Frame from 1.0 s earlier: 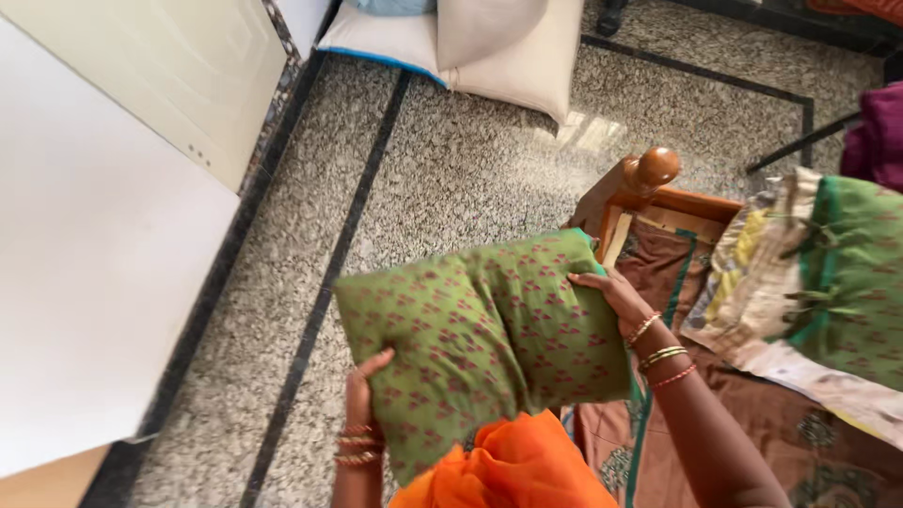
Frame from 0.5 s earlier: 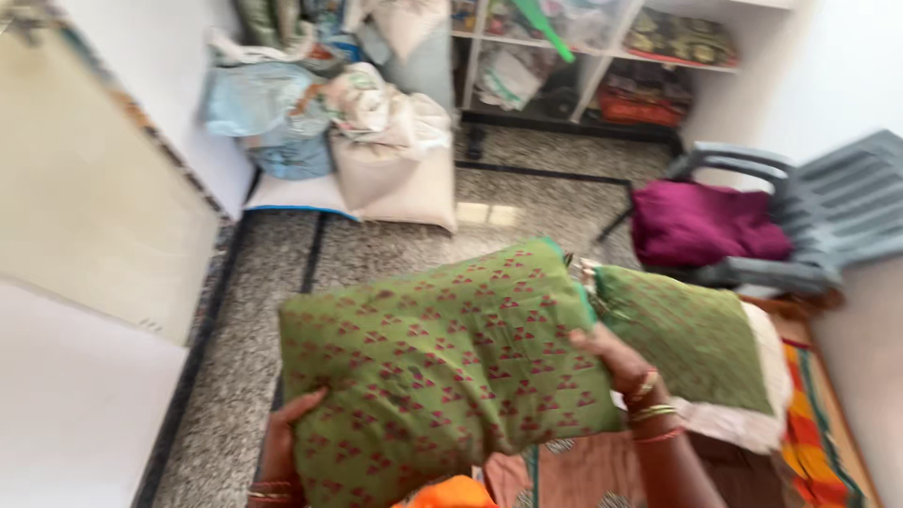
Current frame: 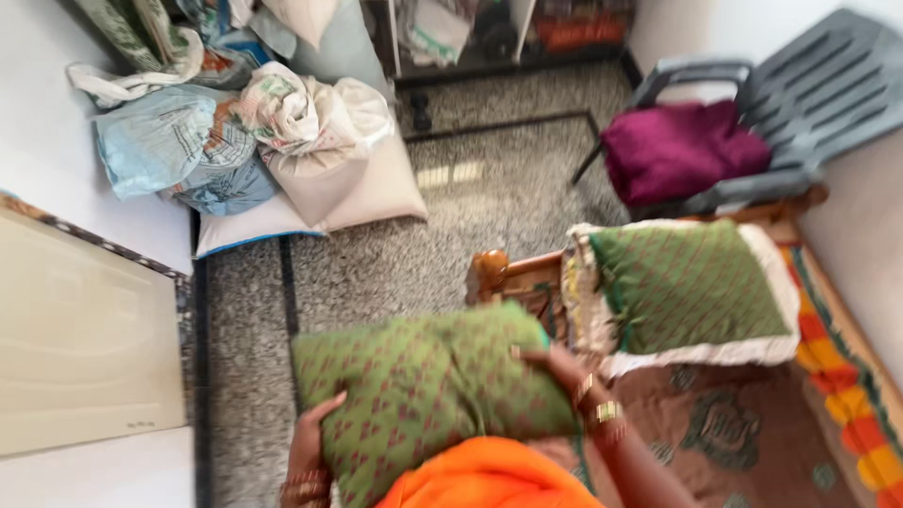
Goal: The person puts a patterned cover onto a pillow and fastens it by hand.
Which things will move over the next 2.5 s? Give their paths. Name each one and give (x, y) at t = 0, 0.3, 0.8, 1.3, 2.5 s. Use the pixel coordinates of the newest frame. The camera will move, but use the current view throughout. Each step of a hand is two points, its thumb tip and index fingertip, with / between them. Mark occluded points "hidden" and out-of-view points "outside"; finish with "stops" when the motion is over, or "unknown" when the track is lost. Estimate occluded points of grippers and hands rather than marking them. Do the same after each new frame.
green pillow with red motifs: (435, 388) (410, 305) (499, 237) (530, 120) (625, 42)
left hand: (339, 401)/(352, 393) (328, 304)/(330, 299) (456, 201)/(452, 195) (482, 88)/(479, 91) (579, 12)/(577, 23)
right hand: (517, 359)/(512, 357) (504, 285)/(506, 274) (558, 247)/(558, 247) (595, 134)/(584, 139) (670, 54)/(671, 62)

